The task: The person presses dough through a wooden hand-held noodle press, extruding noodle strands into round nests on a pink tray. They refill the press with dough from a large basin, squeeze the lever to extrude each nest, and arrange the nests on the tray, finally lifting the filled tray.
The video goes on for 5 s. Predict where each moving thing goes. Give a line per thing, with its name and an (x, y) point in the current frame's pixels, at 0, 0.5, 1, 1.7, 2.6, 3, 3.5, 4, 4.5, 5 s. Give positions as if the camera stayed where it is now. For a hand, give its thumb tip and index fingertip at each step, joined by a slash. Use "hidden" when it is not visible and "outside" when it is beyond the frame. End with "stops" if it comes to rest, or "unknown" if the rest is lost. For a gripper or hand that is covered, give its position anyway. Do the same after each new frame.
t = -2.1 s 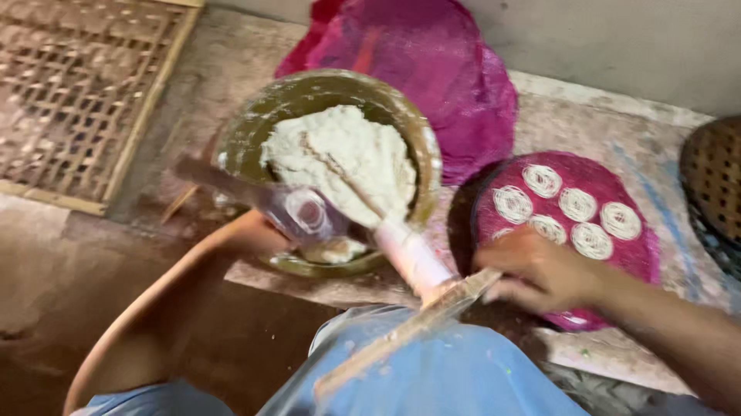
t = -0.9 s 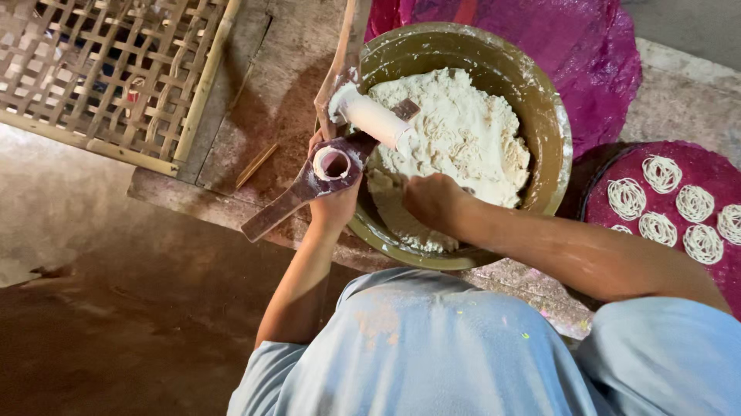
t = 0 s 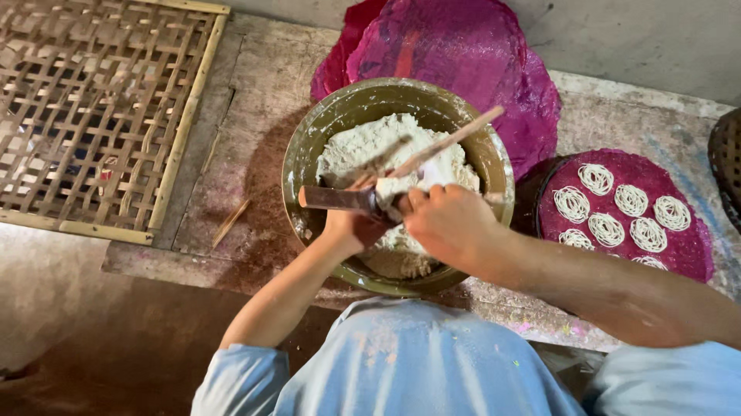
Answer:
dark wooden noodle press barrel with handles: (380, 201) (381, 196) (383, 192) (374, 187) (357, 158) (376, 78) (495, 255) (600, 274) (686, 285) (675, 265)
light wooden press plunger with white piston: (431, 154) (435, 149) (441, 143) (428, 142) (372, 82) (343, 139) (636, 285) (634, 266) (724, 273) (701, 257)
small wooden dough spatula: (446, 200) (484, 186) (462, 197) (456, 185) (413, 202) (423, 228) stops
left hand: (396, 216)/(398, 182) (398, 213)/(397, 177) (394, 210)/(394, 167) (392, 198)/(385, 150) (348, 154)/(346, 109) (372, 170)/(376, 158) (523, 269)/(533, 249) (650, 317)/(664, 290) (670, 166)/(689, 185) (644, 158)/(659, 177)
right hand: (418, 213)/(419, 206) (456, 206)/(445, 198) (435, 214)/(429, 201) (420, 193)/(412, 182) (412, 206)/(404, 190) (437, 209)/(436, 162) (655, 318)/(701, 300) outside/(664, 315) outside/(731, 347) outside

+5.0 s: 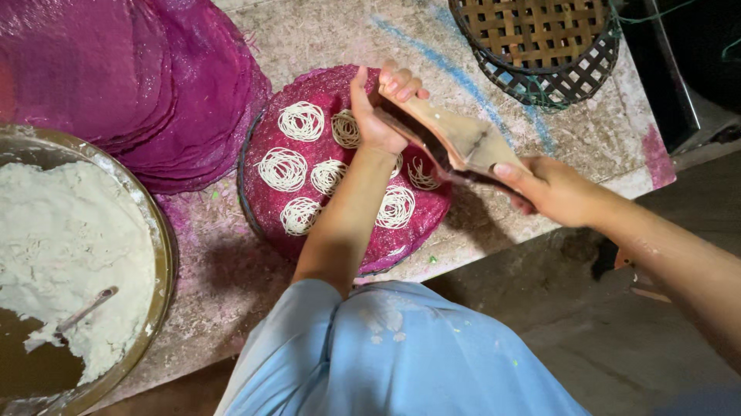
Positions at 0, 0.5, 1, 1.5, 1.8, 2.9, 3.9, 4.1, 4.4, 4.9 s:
dark wooden noodle press barrel with handles: (449, 159) (446, 144) (443, 136) (490, 112) (538, 168) (506, 182) (512, 178) stops
light wooden press plunger with white piston: (470, 139) (468, 125) (467, 124) (525, 113) (532, 145) (483, 179) (491, 183) stops
round pink mesh tray with noodle nests: (347, 170) (347, 170) (347, 170) (347, 170) (347, 170) (347, 170) (347, 170) (347, 170) (356, 167) (366, 159)
left hand: (358, 63)/(379, 81) (362, 50)/(382, 67) (404, 107)/(428, 129) (408, 171)/(424, 140) (321, 159)/(324, 130) (280, 240)/(253, 209) (321, 266)/(295, 252) (309, 257)/(283, 246) (267, 221)/(244, 201) (274, 227)/(249, 205)
right hand: (498, 167)/(514, 200) (499, 156)/(516, 185) (497, 157)/(504, 177) (546, 162)/(516, 180) (534, 183)/(543, 188) (474, 158)/(479, 142) (445, 73)/(440, 68) (395, 83)/(395, 86) (404, 83)/(409, 78) (423, 79)/(424, 81)

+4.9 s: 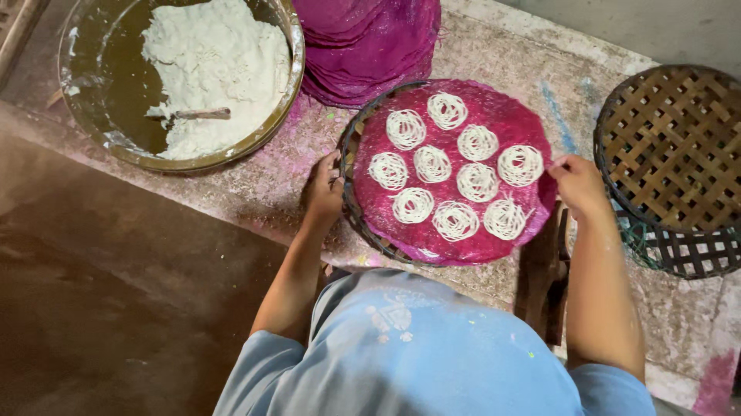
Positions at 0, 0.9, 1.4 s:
left hand: (342, 174)/(340, 143) (376, 130)/(369, 121) (386, 118)/(375, 113)

